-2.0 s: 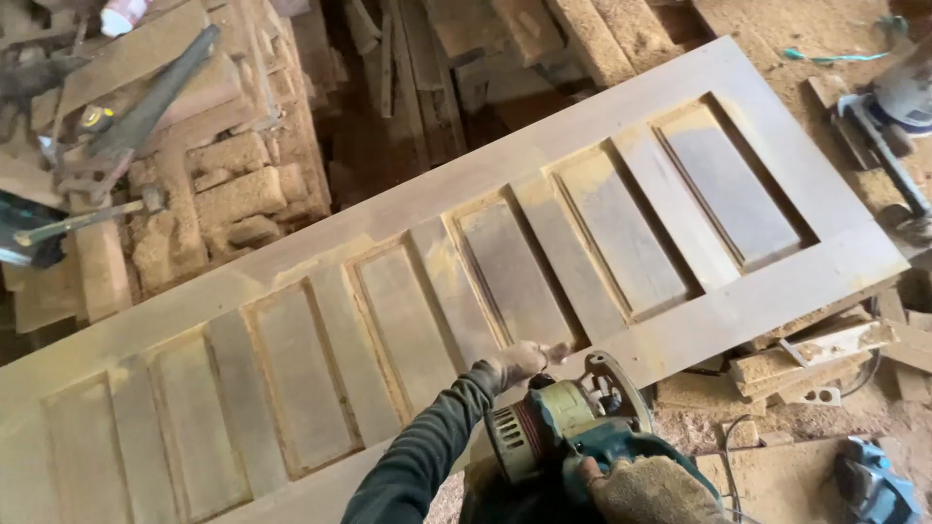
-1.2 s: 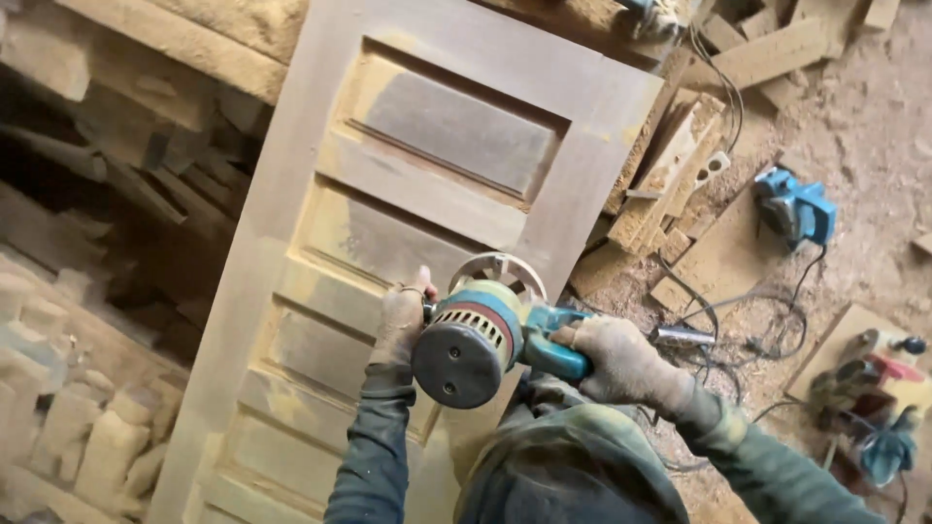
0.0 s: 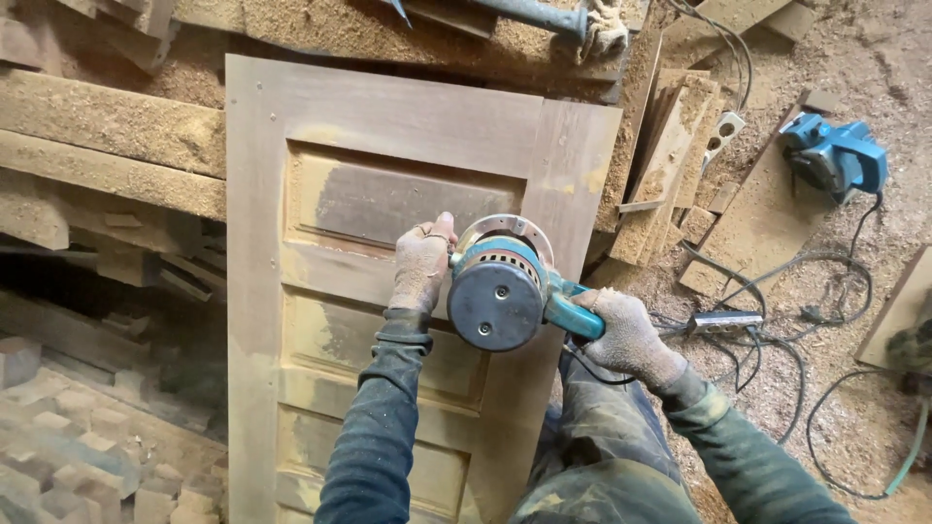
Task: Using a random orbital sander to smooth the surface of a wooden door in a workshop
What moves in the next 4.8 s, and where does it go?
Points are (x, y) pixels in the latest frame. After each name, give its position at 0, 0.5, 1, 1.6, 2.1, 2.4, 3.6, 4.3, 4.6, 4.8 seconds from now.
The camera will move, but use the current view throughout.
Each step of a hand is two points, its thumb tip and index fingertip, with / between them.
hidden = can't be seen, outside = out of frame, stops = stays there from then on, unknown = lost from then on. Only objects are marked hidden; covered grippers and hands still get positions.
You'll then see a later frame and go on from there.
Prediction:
teal electric wood router with dark round cap: (501, 287) (501, 280) (506, 258) (517, 224) (530, 198) (531, 196) (417, 170) (321, 157) (289, 152) (279, 150)
left hand: (450, 218)/(458, 241) (450, 207)/(459, 234) (458, 181)/(466, 209) (468, 145)/(474, 172) (470, 117)/(470, 152) (467, 114)/(469, 148) (348, 103)/(354, 134) (255, 97)/(272, 115) (229, 97)/(247, 113) (222, 95)/(240, 111)
right hand: (576, 340)/(569, 305) (571, 338)/(565, 303) (577, 323)/(570, 282) (586, 284)/(579, 243) (597, 259)/(585, 234) (590, 252)/(585, 234) (501, 232)/(476, 202) (405, 213)/(385, 173) (376, 201)/(356, 164) (359, 197)/(343, 161)

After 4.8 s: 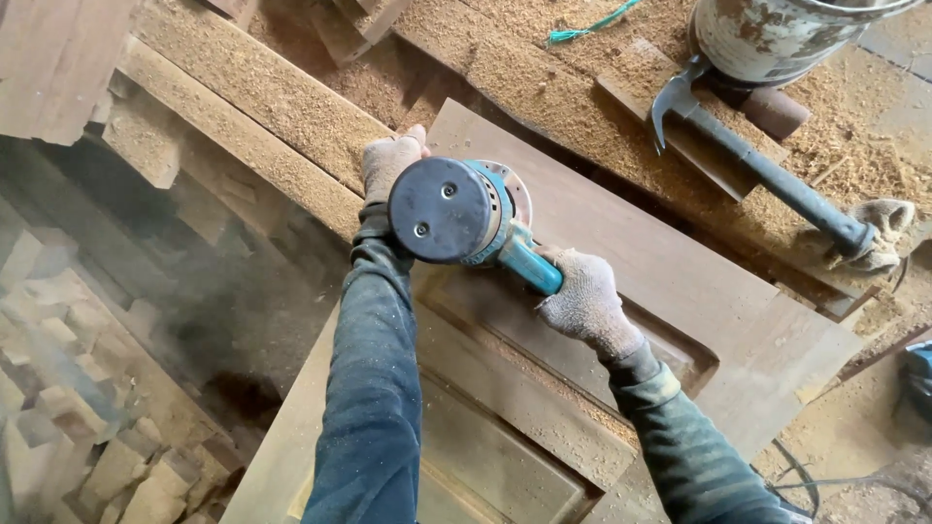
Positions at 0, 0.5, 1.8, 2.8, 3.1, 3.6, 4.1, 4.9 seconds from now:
teal electric wood router with dark round cap: (460, 214) (453, 208) (425, 258) (406, 289) (404, 294) (395, 306) (394, 309) (433, 339)
left hand: (424, 132)/(430, 150) (416, 120)/(427, 146) (384, 180)/(398, 207) (364, 212)/(377, 235) (361, 218)/(374, 240) (354, 233)/(367, 254) (346, 237)/(361, 256) (385, 261)/(399, 284)
right hand: (529, 304)/(527, 256) (520, 297)/(519, 252) (487, 336)/(493, 295) (473, 354)/(477, 319) (470, 359)/(473, 322) (470, 367)/(467, 329) (469, 370)/(464, 333) (510, 407)/(505, 368)

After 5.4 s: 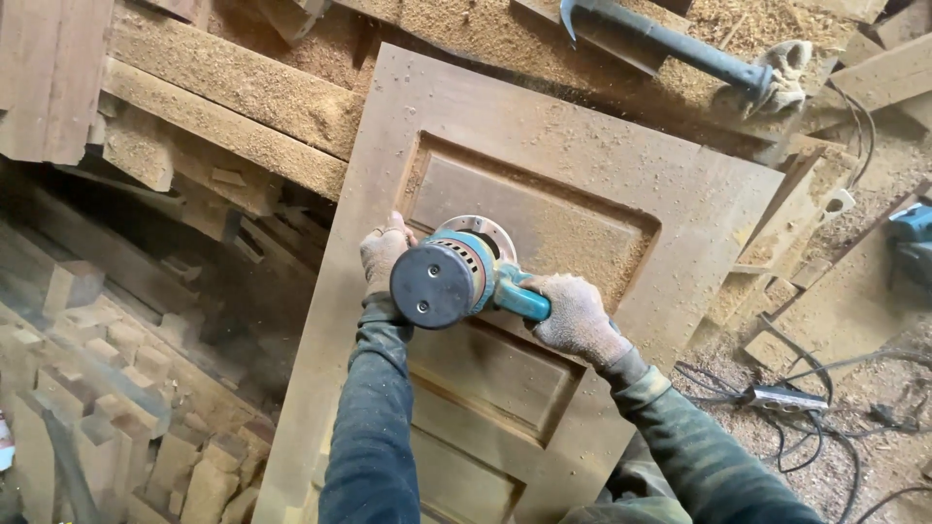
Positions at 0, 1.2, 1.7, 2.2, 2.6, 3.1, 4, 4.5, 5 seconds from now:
teal electric wood router with dark round cap: (456, 275) (557, 321) (580, 333) (598, 341) (602, 335) (645, 271) (609, 330) (609, 344) (600, 338)
left hand: (398, 216)/(414, 235) (503, 240)/(515, 266) (535, 249)/(544, 275) (553, 255)/(561, 281) (558, 248)/(566, 275) (587, 190)/(594, 216) (551, 256)/(562, 279) (546, 267)/(557, 291) (534, 266)/(547, 288)
right hand: (530, 323)/(517, 290) (624, 386)/(620, 345) (647, 403)/(647, 362) (662, 412)/(665, 371) (668, 410)/(669, 367) (717, 343)/(716, 300) (686, 396)/(684, 353) (686, 413)/(679, 367) (675, 397)/(665, 356)

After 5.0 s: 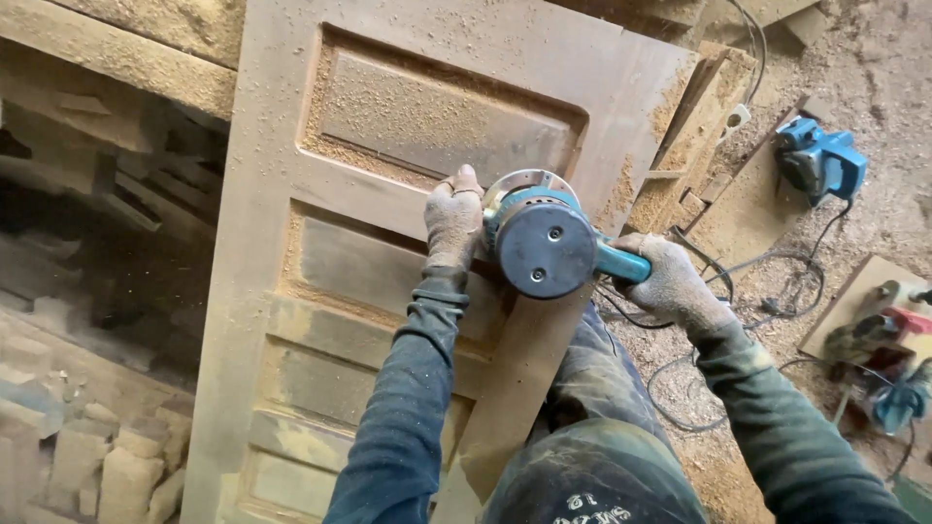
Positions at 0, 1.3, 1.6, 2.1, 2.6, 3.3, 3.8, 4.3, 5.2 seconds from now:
teal electric wood router with dark round cap: (540, 237) (412, 189) (385, 180) (330, 160) (283, 147) (261, 140) (271, 109) (281, 61) outside
left hand: (468, 167)/(483, 192) (324, 146)/(354, 172) (304, 140)/(332, 161) (245, 130)/(280, 149) (204, 120)/(237, 135) (180, 114)/(213, 129) (186, 82)/(222, 105) (195, 30)/(228, 62) outside
right hand: (614, 286)/(603, 248) (502, 216)/(479, 184) (476, 202)/(454, 172) (424, 175)/(403, 147) (375, 149)/(349, 129) (354, 146)/(331, 124) (368, 115)/(351, 101) (377, 72)/(362, 65) (352, 28)/(346, 0)

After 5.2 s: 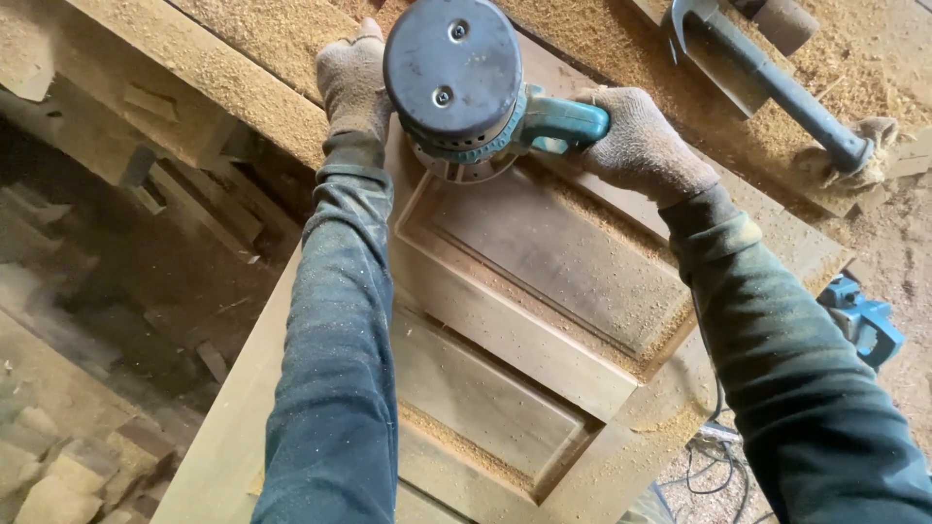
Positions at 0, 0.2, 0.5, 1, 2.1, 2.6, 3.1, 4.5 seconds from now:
teal electric wood router with dark round cap: (462, 90) (462, 87) (464, 88) (479, 101) (615, 201) (663, 236) (701, 260) (757, 294)
left hand: (368, 19)/(383, 61) (370, 15)/(380, 62) (368, 19)/(384, 58) (376, 35)/(399, 70) (513, 126)/(513, 143) (569, 156)/(571, 180) (626, 180)/(631, 215) (694, 205)/(689, 238)
right hand: (541, 159)/(540, 126) (542, 156)/(544, 128) (545, 158)/(544, 127) (594, 163)/(573, 133) (728, 261)/(709, 211) (773, 297)/(755, 249) (800, 321)/(785, 275) (833, 366)/(826, 317)

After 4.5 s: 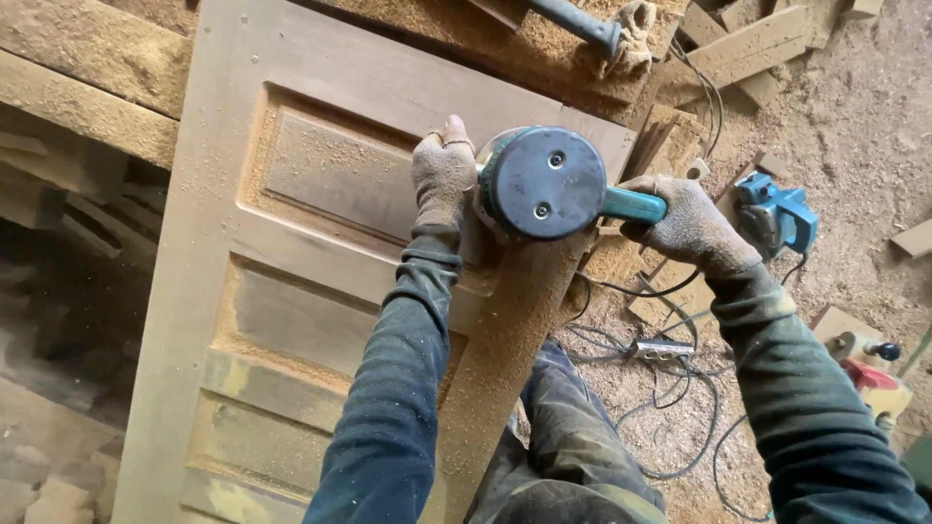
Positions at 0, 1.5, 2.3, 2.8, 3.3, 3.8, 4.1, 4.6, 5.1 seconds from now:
teal electric wood router with dark round cap: (542, 185) (494, 289) (489, 312) (466, 376) (444, 416) (444, 404) (449, 400) (456, 389) (461, 378)
left hand: (456, 116)/(476, 149) (411, 226)/(438, 251) (409, 248)/(434, 273) (383, 301)/(405, 332) (374, 354)/(388, 382) (379, 342)/(392, 369) (383, 339)/(394, 366) (386, 329)/(400, 353) (388, 315)/(404, 341)
right hand: (623, 235)/(611, 192) (583, 330)/(569, 292) (572, 356)/(559, 319) (554, 411)/(539, 376) (527, 452)/(513, 415) (525, 444)/(511, 404) (530, 436)/(515, 401) (539, 426)/(524, 389) (545, 413)/(529, 375)

